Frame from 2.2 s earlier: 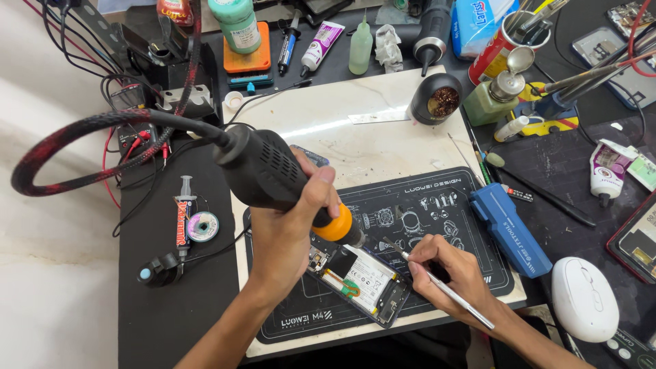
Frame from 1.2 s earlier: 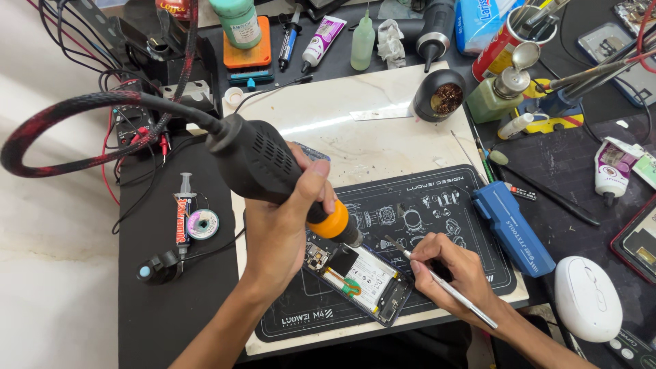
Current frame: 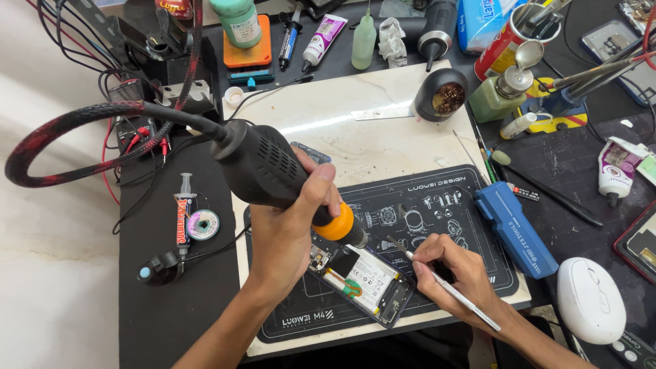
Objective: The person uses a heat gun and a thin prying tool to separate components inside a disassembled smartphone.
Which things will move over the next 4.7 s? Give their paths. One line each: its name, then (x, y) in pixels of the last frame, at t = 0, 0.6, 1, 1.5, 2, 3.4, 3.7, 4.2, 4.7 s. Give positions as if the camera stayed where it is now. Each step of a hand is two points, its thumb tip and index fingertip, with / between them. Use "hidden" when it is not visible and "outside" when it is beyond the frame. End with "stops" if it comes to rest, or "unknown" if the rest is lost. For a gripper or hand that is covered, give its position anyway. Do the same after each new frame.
black heat gun with orange collar: (282, 179) (274, 173) (273, 172) (293, 180) (261, 167) (270, 171) (256, 164) (259, 167) (286, 180)
thin silver prying tool: (451, 291) (415, 301) (412, 292) (452, 266) stops
opened smartphone with exposed battery: (358, 278) (354, 272) (357, 262) stops
left hand: (327, 173)/(315, 173) (317, 165)/(303, 166) (317, 164)/(304, 166) (334, 172)/(322, 170) (308, 159)/(294, 159) (315, 161)/(301, 162) (301, 154)/(289, 156) (302, 157)/(291, 160) (330, 171)/(318, 172)
right hand: (417, 267)/(423, 263) (373, 325)/(402, 274) (373, 310)/(404, 278) (430, 236)/(435, 242) stops

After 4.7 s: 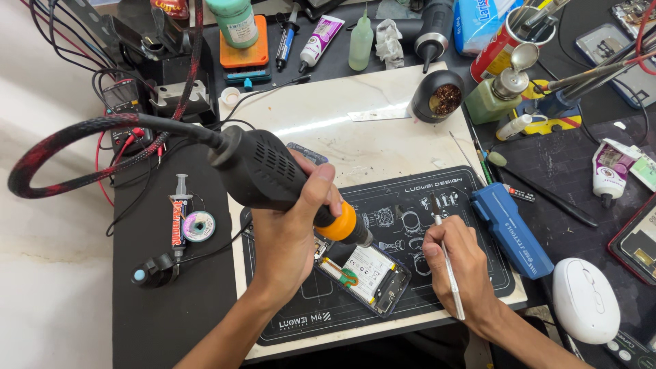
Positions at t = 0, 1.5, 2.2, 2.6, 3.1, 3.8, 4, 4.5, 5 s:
black heat gun with orange collar: (282, 182) (256, 168) (280, 179) (299, 187) (19, 33) (121, 1) (121, 7) (141, 39) (141, 39)
thin silver prying tool: (450, 269) (450, 269) (451, 269) (451, 270) (454, 267) (441, 233) (443, 266) (423, 288) (429, 293)
left hand: (326, 173)/(314, 174) (301, 158)/(289, 160) (326, 173)/(312, 173) (340, 180)/(327, 179) (15, 18)/outside outside outside (380, 292)/(318, 213) (397, 325)/(342, 231)
right hand: (427, 240)/(432, 248) (429, 240)/(432, 250) (428, 241)/(431, 249) (428, 241)/(432, 249) (435, 239)/(435, 244) (442, 234)/(433, 236) (423, 241)/(422, 226) (400, 278)/(399, 266) (402, 281)/(402, 267)

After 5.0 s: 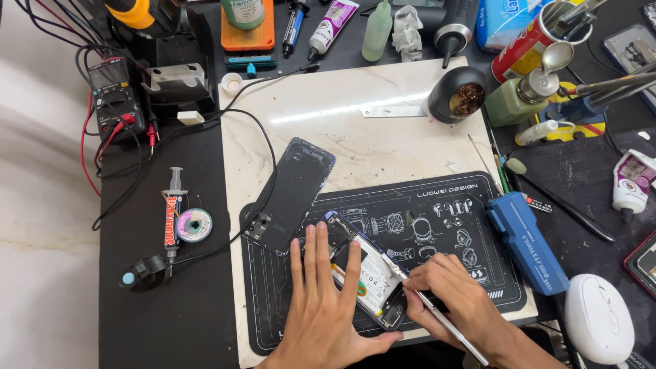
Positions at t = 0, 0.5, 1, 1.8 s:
left hand: (402, 343)/(349, 241) (404, 337)/(357, 237) (404, 337)/(359, 239) (402, 335)/(380, 260)

